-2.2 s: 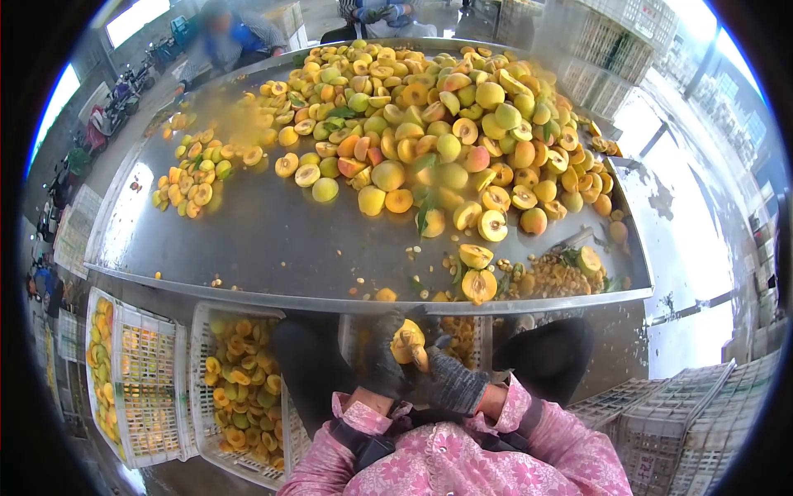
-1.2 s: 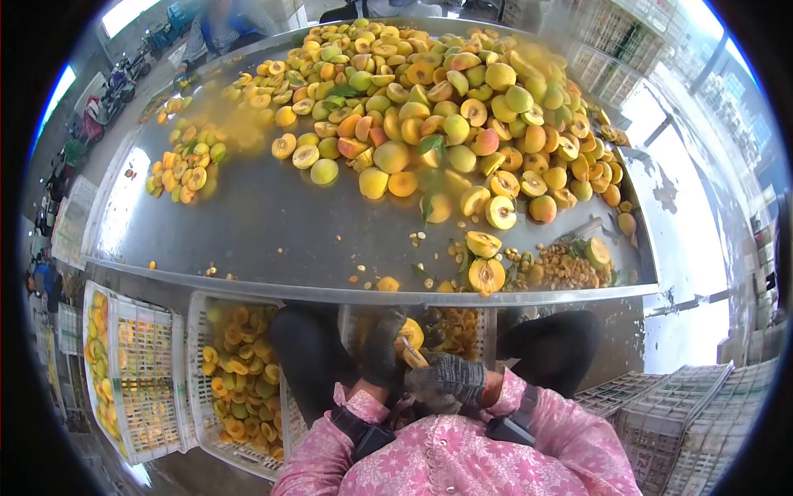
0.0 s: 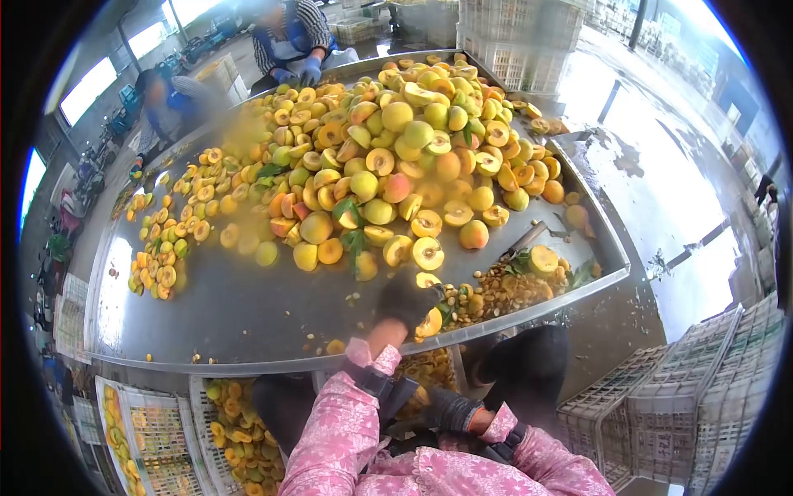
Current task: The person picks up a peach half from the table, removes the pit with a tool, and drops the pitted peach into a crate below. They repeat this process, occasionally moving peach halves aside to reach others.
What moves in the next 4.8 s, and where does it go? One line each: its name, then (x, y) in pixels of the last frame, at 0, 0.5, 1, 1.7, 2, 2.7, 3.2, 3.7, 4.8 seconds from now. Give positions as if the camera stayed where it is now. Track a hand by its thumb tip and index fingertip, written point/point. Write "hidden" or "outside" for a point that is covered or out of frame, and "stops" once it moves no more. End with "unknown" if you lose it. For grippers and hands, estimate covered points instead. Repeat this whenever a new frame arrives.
wooden-handled pitting tool: (421, 396) (443, 370) (454, 369) (392, 381) (388, 386) (379, 387) (386, 378) (377, 375) (402, 385)
yellow peach half: (429, 281) (429, 281) (446, 289) (378, 361) (382, 362) (383, 367) (375, 371) hidden (364, 385)
left hand: (435, 289)/(422, 275) (412, 287)/(403, 279) (449, 301)/(437, 279) (366, 368)/(373, 346) (341, 359)/(367, 347) (343, 363)/(367, 349) (336, 373)/(355, 353) (388, 405)/(366, 373) (328, 390)/(334, 365)
right hand: (421, 415)/(425, 401) (434, 394)/(437, 375) (443, 391)/(445, 374) (391, 407)/(392, 393) (390, 407)/(385, 395) (381, 413)/(367, 376) (368, 406)/(376, 378) (367, 408)/(373, 373) (383, 403)/(387, 391)

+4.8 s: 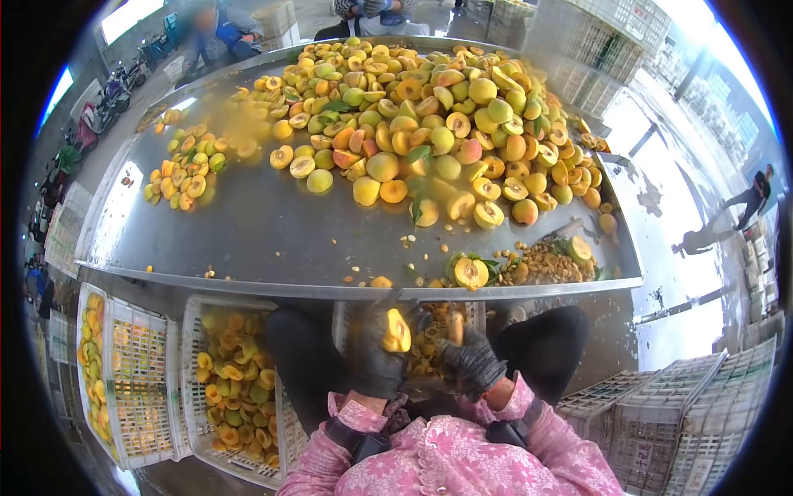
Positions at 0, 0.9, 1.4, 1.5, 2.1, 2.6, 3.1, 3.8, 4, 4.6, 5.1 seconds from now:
wooden-handled pitting tool: (456, 326) (441, 339) (428, 348) (427, 346) (420, 348) (413, 348) (397, 346) (401, 349) (401, 351) (400, 345) (416, 347)
left hand: (386, 317)/(396, 293) (429, 333)/(424, 304) (427, 336)/(422, 326) (428, 335)/(423, 324) (401, 318)/(415, 309) (402, 324)/(413, 324) (389, 316)/(393, 317) (393, 322)/(398, 315) (398, 325)/(400, 317) (391, 315)/(399, 321) (398, 325)/(398, 320)
right hand: (435, 342)/(436, 332) (436, 364)/(433, 342) (422, 372)/(427, 356) (419, 371)/(425, 357) (412, 375)/(406, 349) (402, 380)/(398, 362) (388, 369)/(388, 359) (395, 379)/(393, 371) (395, 380)/(393, 373) (398, 363)/(399, 368) (418, 371)/(408, 368)

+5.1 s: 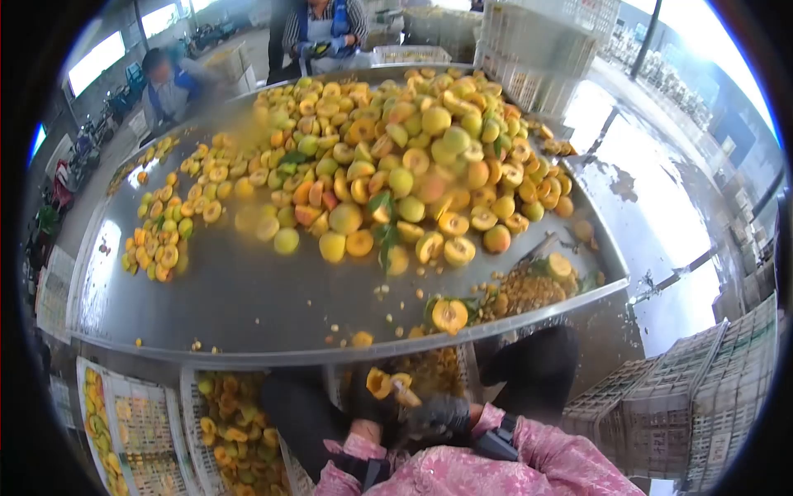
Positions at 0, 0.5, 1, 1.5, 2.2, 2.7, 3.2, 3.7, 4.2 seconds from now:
wooden-handled pitting tool: (406, 396) (415, 395) (422, 391) (433, 378) (423, 386) (427, 380) (431, 382) (417, 347) (410, 360)
yellow peach half: (379, 383) (390, 396) hidden hidden hidden hidden hidden hidden hidden
yellow peach half: (332, 247) (332, 247) (332, 247) (332, 247) (332, 247) (332, 279) (332, 323) (390, 366) (397, 376)
left hand: (386, 376)/(385, 370) (397, 387)/(398, 381) (224, 377)/(211, 372) (373, 244)/(363, 225) (212, 384)/(200, 376) (357, 236)/(335, 231) (306, 303)/(340, 287) (391, 360)/(396, 336) (397, 364)/(400, 345)
right hand: (412, 418)/(402, 416) (422, 414)/(413, 419) (426, 421)/(420, 415) (427, 395)/(423, 391) (423, 404)/(416, 403) (420, 397)/(419, 389) (427, 395)/(421, 389) (402, 372)/(410, 355) (402, 378)/(400, 359)

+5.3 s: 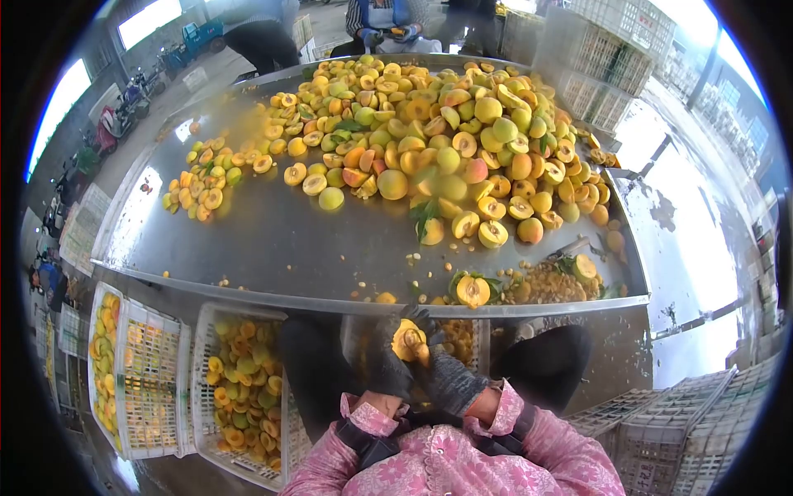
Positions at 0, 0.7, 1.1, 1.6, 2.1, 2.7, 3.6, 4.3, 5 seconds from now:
wooden-handled pitting tool: (421, 352) (411, 358) (405, 365) (403, 370) (427, 362) (432, 357) (443, 347) (422, 355) (421, 358)
yellow peach half: (409, 340) (402, 351) (402, 354) (405, 355) (306, 344) hidden hidden hidden hidden
yellow peach half: (450, 208) (450, 208) (450, 208) (450, 208) (450, 208) (450, 208) (396, 304) (399, 337) (409, 345)
yellow peach half with leaf: (431, 231) (431, 231) (431, 231) (431, 231) (431, 231) (431, 231) (409, 271) stops
left hand: (399, 325)/(419, 320) (404, 341)/(405, 336) (401, 345)/(401, 339) (399, 316)/(401, 314) (295, 326)/(289, 321) (431, 241)/(429, 226) (398, 282)/(422, 279) (384, 308)/(412, 306) (432, 341)/(427, 332)
right hand: (414, 376)/(407, 350) (404, 386)/(404, 375) (404, 401)/(399, 389) (404, 385)/(396, 387) (433, 388)/(433, 386) (435, 387)/(440, 385) (434, 366)/(436, 354) (419, 382)/(420, 361) (414, 384)/(409, 364)

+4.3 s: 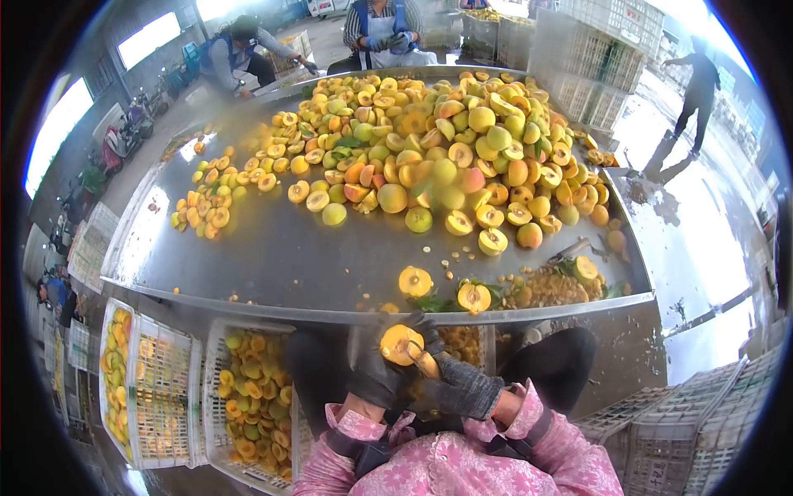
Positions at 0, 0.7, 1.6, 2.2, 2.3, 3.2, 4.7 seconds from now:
wooden-handled pitting tool: (424, 361) (423, 364) (420, 383) (440, 384) (439, 384) (451, 357) (410, 372)
yellow peach half: (400, 345) (411, 352) (422, 365) hidden hidden hidden hidden
yellow peach half with leaf: (415, 281) (415, 281) (415, 281) (415, 281) (415, 281) (392, 319) (404, 359)
left hand: (385, 317)/(412, 314) (432, 347)/(428, 339) (406, 341)/(428, 339) (255, 333)/(251, 323) (292, 313)/(291, 302) (373, 295)/(404, 288) (397, 347)/(402, 342)
right hand: (422, 387)/(423, 367) (418, 390)/(412, 371) (425, 399)/(418, 406) (441, 401)/(446, 390) (439, 402)/(446, 391) (444, 382)/(446, 364) (404, 394)/(409, 382)

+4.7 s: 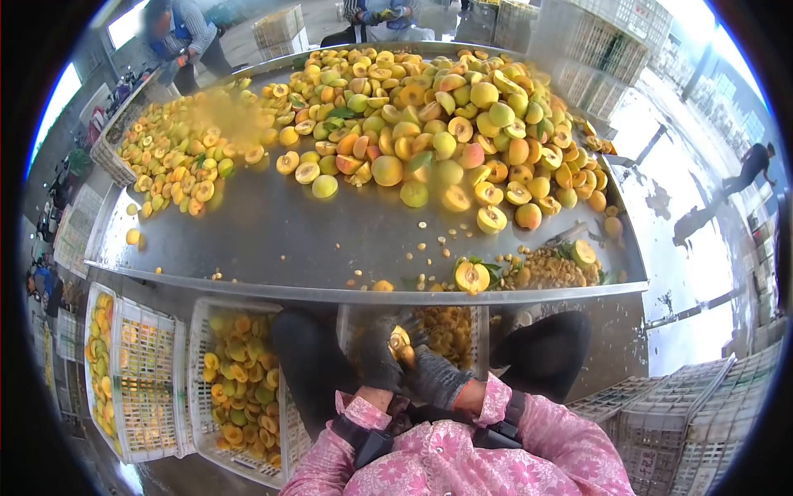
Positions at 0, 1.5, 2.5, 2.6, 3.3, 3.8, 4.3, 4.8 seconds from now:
wooden-handled pitting tool: (405, 355) (411, 368) (429, 365) (438, 362) (455, 349) (464, 347) (473, 352) (412, 346)
yellow peach half with leaf: (399, 341) (397, 343) (395, 361) (358, 352) hidden hidden hidden hidden
yellow peach half with leaf: (472, 277) (472, 277) (472, 277) (472, 277) (472, 277) (488, 275) (381, 273) (378, 328)
left hand: (391, 327)/(396, 323) (380, 328)/(400, 325) (389, 340)/(402, 335) (344, 330)/(362, 326) (376, 276)/(370, 269) (495, 276)/(479, 260) (377, 265)/(399, 253) (365, 308)/(385, 293)
right hand: (399, 378)/(404, 365) (415, 386)/(404, 381) (434, 382)/(421, 385) (437, 378)/(426, 378) (448, 368)/(444, 370) (456, 369)/(453, 370) (462, 367)/(456, 364) (410, 372)/(412, 353)

